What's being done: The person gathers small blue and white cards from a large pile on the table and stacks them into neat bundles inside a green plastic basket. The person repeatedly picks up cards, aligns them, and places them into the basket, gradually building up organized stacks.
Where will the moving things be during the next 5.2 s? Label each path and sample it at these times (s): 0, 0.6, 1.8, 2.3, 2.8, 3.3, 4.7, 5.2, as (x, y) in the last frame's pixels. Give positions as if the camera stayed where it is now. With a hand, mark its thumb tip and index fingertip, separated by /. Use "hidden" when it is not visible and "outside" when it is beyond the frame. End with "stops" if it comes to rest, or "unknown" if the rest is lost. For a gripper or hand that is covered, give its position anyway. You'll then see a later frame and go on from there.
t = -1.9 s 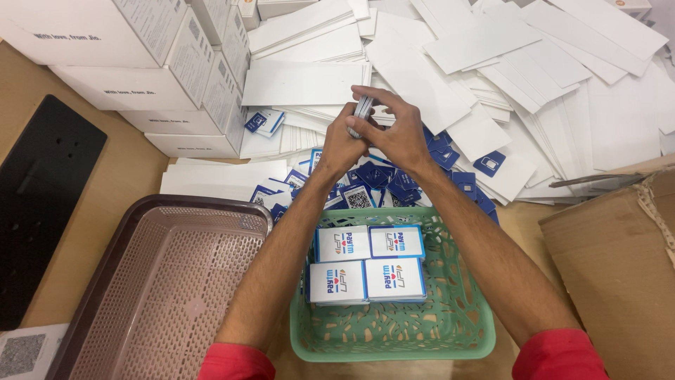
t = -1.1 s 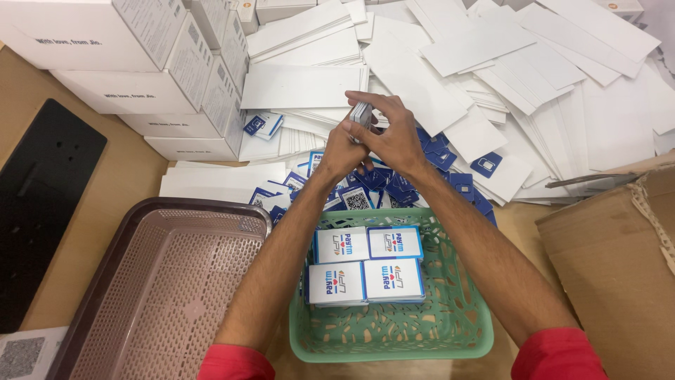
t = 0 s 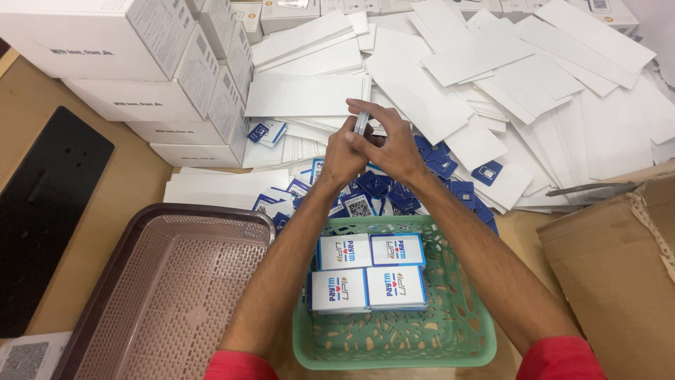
thick stack of white Paytm cards: (362, 123) (359, 121) (362, 121) (361, 123) (359, 122) (382, 176) (381, 203) (382, 204)
left hand: (372, 141)/(370, 131) (371, 138)/(369, 132) (372, 141)/(368, 125) (370, 143)/(368, 123) (373, 142)/(372, 122) (382, 217)/(376, 172) (384, 239)/(372, 197) (384, 240)/(375, 196)
right hand: (344, 140)/(349, 105) (344, 138)/(351, 102) (347, 135)/(354, 102) (347, 138)/(352, 104) (347, 136)/(350, 106) (374, 197)/(369, 154) (373, 236)/(370, 186) (376, 237)/(376, 182)

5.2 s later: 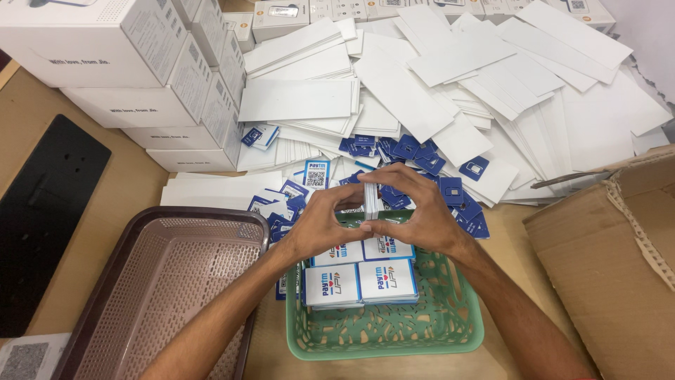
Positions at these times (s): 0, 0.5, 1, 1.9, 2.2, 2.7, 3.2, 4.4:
thick stack of white Paytm cards: (371, 201) (371, 201) (379, 205) (378, 240) (354, 253) (344, 251) (343, 251) (336, 249)
left hand: (375, 235)/(365, 194) (373, 232)/(366, 192) (377, 233)/(370, 186) (359, 263)/(362, 215) (335, 278)/(334, 234) (330, 272)/(326, 234) (319, 268)/(320, 244) (313, 271)/(314, 212)
right hand: (367, 232)/(364, 179) (367, 230)/(363, 182) (377, 232)/(377, 182) (385, 268)/(380, 216) (361, 275)/(353, 227) (352, 271)/(347, 233) (349, 272)/(346, 236) (354, 268)/(345, 242)

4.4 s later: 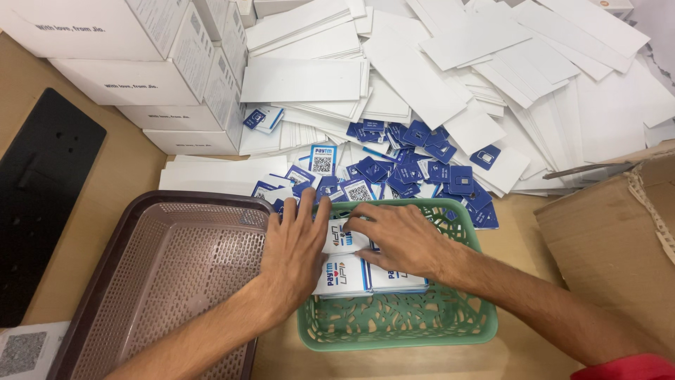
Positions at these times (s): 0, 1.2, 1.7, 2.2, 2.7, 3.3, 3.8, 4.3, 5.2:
thick stack of white Paytm cards: (344, 236) (342, 234) (370, 223) (396, 233) stops
left hand: (320, 259)/(322, 198) (307, 260)/(327, 196) (312, 254)/(333, 190) (344, 257)/(362, 197) (364, 257)/(373, 192) (373, 253)/(385, 193) (372, 254)/(383, 194) (374, 253)/(385, 195) (292, 235)/(301, 166)
right hand: (362, 257)/(352, 230) (360, 252)/(356, 238) (395, 236)/(388, 225) (427, 249)/(413, 237) (417, 252)/(409, 226) (419, 251)/(421, 224) (420, 251)/(419, 227) (418, 252)/(417, 225) (357, 209)/(352, 172)

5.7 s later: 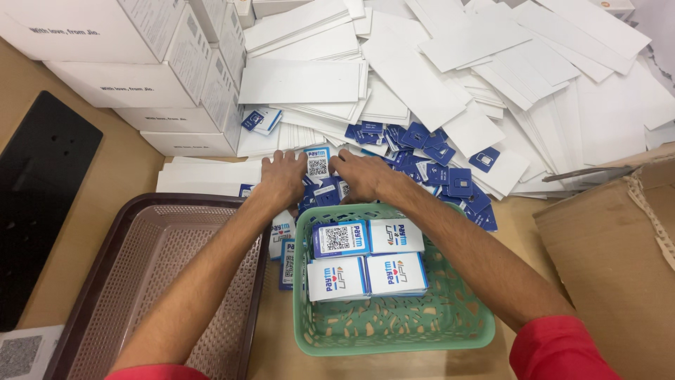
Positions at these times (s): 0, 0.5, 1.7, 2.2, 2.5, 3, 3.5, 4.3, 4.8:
left hand: (293, 207)/(299, 163) (289, 233)/(302, 162) (309, 204)/(316, 135) (304, 211)/(316, 154) (305, 218)/(321, 141) (317, 189)/(333, 149) (341, 178)/(345, 151) (344, 166)/(342, 152) (338, 162)/(334, 150)
right hand: (342, 212)/(333, 172) (341, 201)/(338, 167) (343, 187)/(340, 149) (366, 209)/(369, 172) (362, 185)/(366, 152) (368, 193)/(356, 152) (379, 185)/(377, 164) (356, 171)/(380, 174) (362, 179)/(373, 176)

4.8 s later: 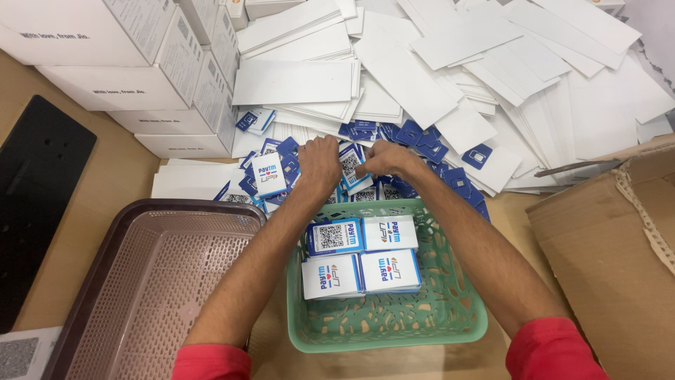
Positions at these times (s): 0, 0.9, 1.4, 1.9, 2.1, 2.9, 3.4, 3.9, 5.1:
thin bundle of blue and white QR cards: (353, 168) (338, 109) (332, 106) (335, 104) (342, 109) (344, 120) (346, 117) (346, 115) (326, 114)
left hand: (334, 163)/(329, 151) (349, 112)/(308, 107) (353, 111)/(340, 118) (347, 105)/(336, 107) (367, 120)/(338, 107) (359, 133)/(341, 112) (353, 137)/(348, 118) (358, 133)/(353, 125) (333, 113)/(331, 126)
right hand: (358, 178)/(369, 176) (347, 132)/(355, 128) (341, 145)/(351, 119) (348, 150)/(351, 116) (349, 146)/(353, 114) (356, 129)/(334, 101) (341, 129)/(343, 100) (339, 129)/(343, 101) (361, 130)/(368, 117)

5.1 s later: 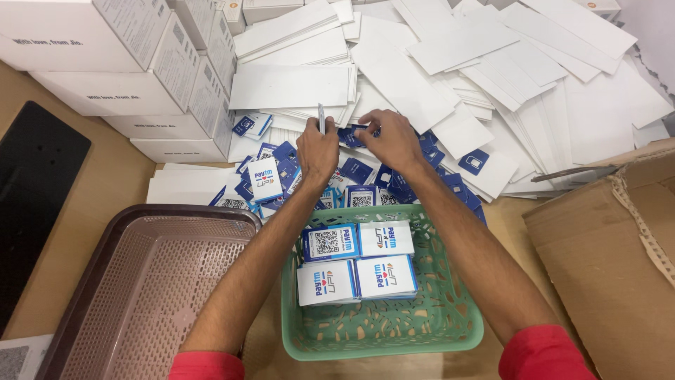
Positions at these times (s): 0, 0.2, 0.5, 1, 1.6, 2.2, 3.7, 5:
thin bundle of blue and white QR cards: (322, 119) (319, 122) (342, 132) (356, 139) (354, 136) (354, 139) (363, 145) (367, 146)
left hand: (329, 118)/(327, 131) (329, 120)/(327, 131) (347, 136)/(340, 140) (352, 157)/(345, 152) (354, 151)/(346, 149) (355, 154)/(347, 152) (359, 159)/(351, 154) (366, 160)/(355, 157)
right hand: (357, 135)/(364, 122) (364, 163)/(363, 132) (366, 166)/(362, 142) (371, 175)/(368, 144) (398, 156)/(390, 140) (392, 160)/(383, 139) (421, 172)/(422, 163) (429, 190)/(424, 164)

